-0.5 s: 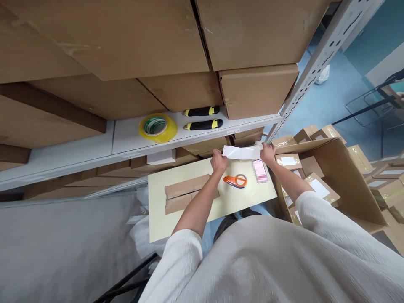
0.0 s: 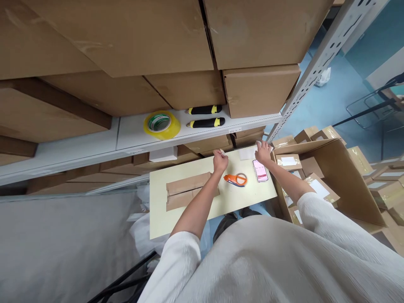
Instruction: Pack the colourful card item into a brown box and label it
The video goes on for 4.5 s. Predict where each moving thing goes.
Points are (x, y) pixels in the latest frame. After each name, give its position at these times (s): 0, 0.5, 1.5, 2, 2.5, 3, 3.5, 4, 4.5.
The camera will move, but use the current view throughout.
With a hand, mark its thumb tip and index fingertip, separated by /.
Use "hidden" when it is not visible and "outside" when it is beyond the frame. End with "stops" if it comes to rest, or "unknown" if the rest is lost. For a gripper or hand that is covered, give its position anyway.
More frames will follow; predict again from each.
small brown cardboard box: (189, 191) (189, 191) (189, 191) (189, 191) (189, 191) (189, 191) (189, 191) (191, 191) (211, 176)
white adhesive label: (223, 155) (226, 161) (186, 191) (189, 192) (191, 192) (188, 194) (192, 191) (191, 189) (212, 173)
left hand: (224, 158)/(221, 154) (220, 160)/(214, 159) (172, 195)/(166, 188) (177, 197)/(170, 191) (179, 196)/(177, 189) (181, 203)/(187, 191) (190, 208)/(179, 189) (181, 209)/(169, 191) (197, 197)/(191, 179)
right hand: (256, 152)/(256, 143) (236, 163)/(235, 164) (197, 187)/(198, 184) (203, 188)/(201, 179) (203, 189)/(200, 182) (192, 197)/(192, 188) (195, 199)/(203, 182) (195, 205)/(206, 185) (217, 195)/(227, 176)

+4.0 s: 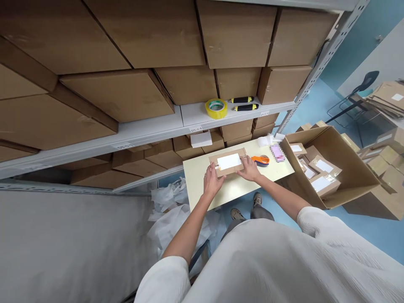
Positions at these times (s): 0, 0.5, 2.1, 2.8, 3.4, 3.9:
small brown cardboard box: (229, 162) (246, 147) (321, 141) (316, 145) stops
white adhesive label: (229, 161) (247, 145) (322, 140) (314, 144) stops
left hand: (224, 176)/(214, 161) (241, 159)/(235, 147) unknown
right hand: (235, 171)/(240, 157) (254, 158)/(260, 144) (334, 147)/(338, 138) (317, 147)/(315, 142) (270, 160)/(267, 158) (258, 163)/(256, 161)

